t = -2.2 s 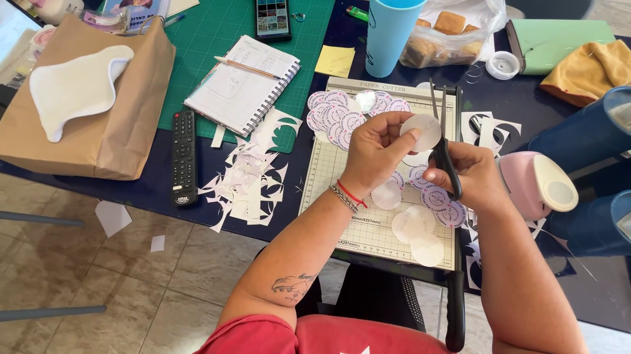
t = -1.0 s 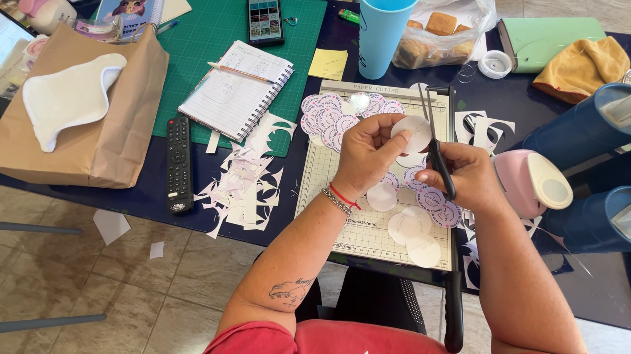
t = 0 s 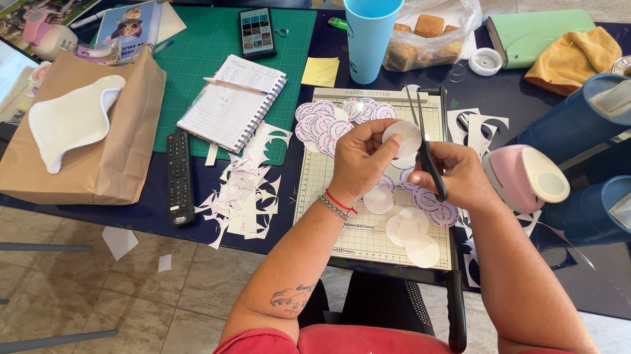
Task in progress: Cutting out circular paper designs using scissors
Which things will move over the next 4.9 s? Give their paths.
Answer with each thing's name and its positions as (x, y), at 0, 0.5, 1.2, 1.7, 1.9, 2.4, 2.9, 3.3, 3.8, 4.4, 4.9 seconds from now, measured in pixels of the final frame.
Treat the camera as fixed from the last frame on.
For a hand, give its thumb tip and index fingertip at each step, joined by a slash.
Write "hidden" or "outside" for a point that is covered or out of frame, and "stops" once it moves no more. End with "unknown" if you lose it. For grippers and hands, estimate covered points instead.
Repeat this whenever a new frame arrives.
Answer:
black-handled scissors: (425, 148) (425, 148) (424, 148) (424, 147) (425, 146) (477, 126) (482, 124) (461, 130) (422, 147) stops
round paper label with purple print: (401, 139) (402, 140) (401, 140) (401, 139) (402, 140) (420, 147) (429, 153) (408, 137) (397, 133) stops
left hand: (397, 138)/(398, 124) (396, 139)/(397, 125) (396, 137)/(398, 124) (396, 137)/(399, 124) (397, 138)/(400, 125) (407, 148)/(416, 149) (411, 153)/(433, 154) (404, 143)/(388, 103) (397, 136)/(387, 121) (399, 134)/(385, 125) (400, 136)/(385, 128)
right hand: (407, 179)/(417, 169) (406, 178)/(417, 170) (408, 179)/(413, 159) (410, 180)/(416, 159) (411, 179)/(416, 156) (442, 158)/(444, 128) (441, 153)/(448, 129) (432, 158)/(431, 127) (401, 187)/(404, 159) (402, 182)/(410, 166) (404, 180)/(413, 168)

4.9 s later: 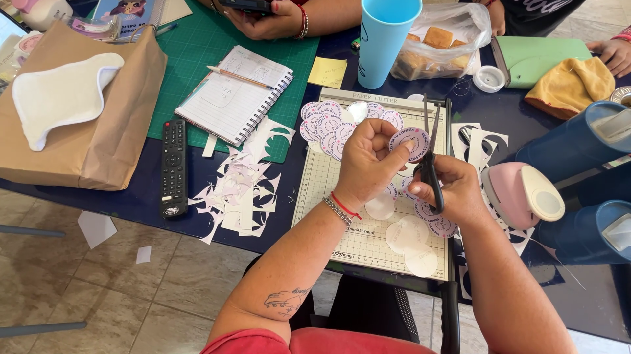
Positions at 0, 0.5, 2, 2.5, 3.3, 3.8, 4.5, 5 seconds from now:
left hand: (408, 145)/(394, 135) (408, 144)/(395, 134) (411, 143)/(402, 132) (409, 142)/(401, 131) (406, 139)/(402, 128) (402, 139)/(401, 126) (402, 137)/(402, 122) (406, 141)/(402, 119)

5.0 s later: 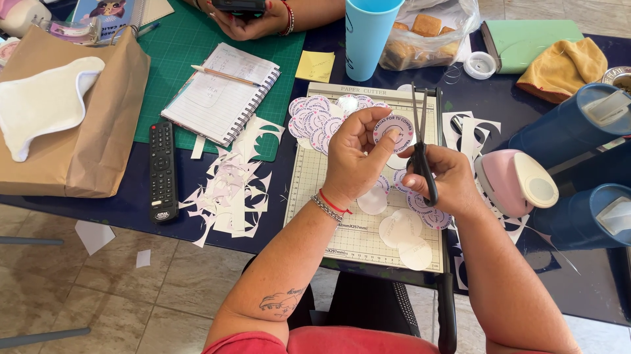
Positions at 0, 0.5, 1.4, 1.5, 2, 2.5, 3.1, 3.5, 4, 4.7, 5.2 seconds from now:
black-handled scissors: (420, 147) (419, 147) (420, 147) (420, 148) (420, 148) (420, 148) (417, 147) (416, 147) (414, 148) (414, 148) (475, 128)
round paper label with purple print: (393, 133) (397, 135) (398, 137) (398, 137) (399, 137) (398, 137) (394, 134) (393, 134) (390, 133) (388, 132) (403, 142)
left hand: (394, 133)/(389, 111) (399, 135)/(396, 114) (400, 137)/(395, 115) (399, 137)/(395, 115) (401, 137)/(397, 115) (400, 138)/(397, 115) (396, 132)/(394, 110) (394, 133)/(391, 110) (390, 131)/(385, 103) (389, 128)/(385, 111) (401, 137)/(396, 126)
right hand: (399, 182)/(403, 157) (399, 183)/(406, 167) (400, 182)/(408, 169) (400, 182)/(408, 169) (402, 180)/(409, 169) (400, 180)/(407, 164) (398, 183)/(405, 161) (398, 183)/(404, 162) (397, 183)/(405, 164) (398, 183)/(406, 163) (419, 149)/(439, 128)

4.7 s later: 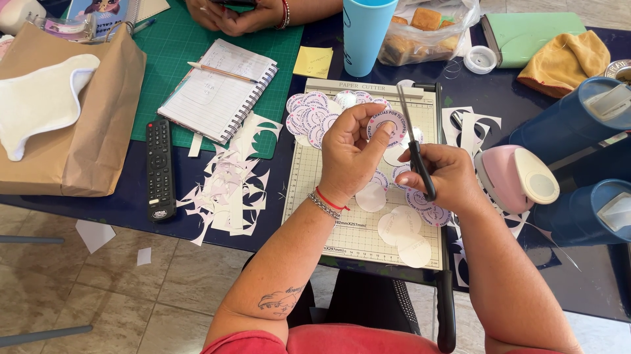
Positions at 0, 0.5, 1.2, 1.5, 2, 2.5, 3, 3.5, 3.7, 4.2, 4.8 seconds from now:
black-handled scissors: (413, 145) (475, 124) (481, 119) (474, 119) (436, 174) (472, 155) (459, 143) (468, 115) (465, 120) (425, 145) (411, 151)
round paper label with purple print: (386, 129) (402, 139) (331, 101) (317, 107) (322, 110) (322, 110) (322, 110) (322, 110) (322, 110) hidden hidden
round paper label with purple print: (371, 197) (371, 197) (371, 197) (371, 197) (371, 197) (371, 197) (373, 197) (423, 148) (418, 152) (394, 137) (387, 140)
left hand: (388, 125)/(383, 107) (400, 134)/(395, 123) (328, 87)/(325, 82) (326, 106)/(309, 85) (441, 165)/(445, 146) (377, 200)/(375, 174) (376, 205)/(371, 183) (413, 152)/(435, 161) (401, 157)/(426, 158) (396, 147)/(386, 114) (390, 141)/(379, 124)
right hand: (398, 180)/(406, 160) (418, 146)/(438, 124) (438, 134)/(454, 121) (433, 136)/(450, 120) (482, 206)/(405, 201) (516, 194)/(432, 174) (488, 182)/(418, 158) (436, 145)/(438, 122) (432, 150)/(435, 126) (399, 183)/(404, 145) (392, 186)/(401, 173)

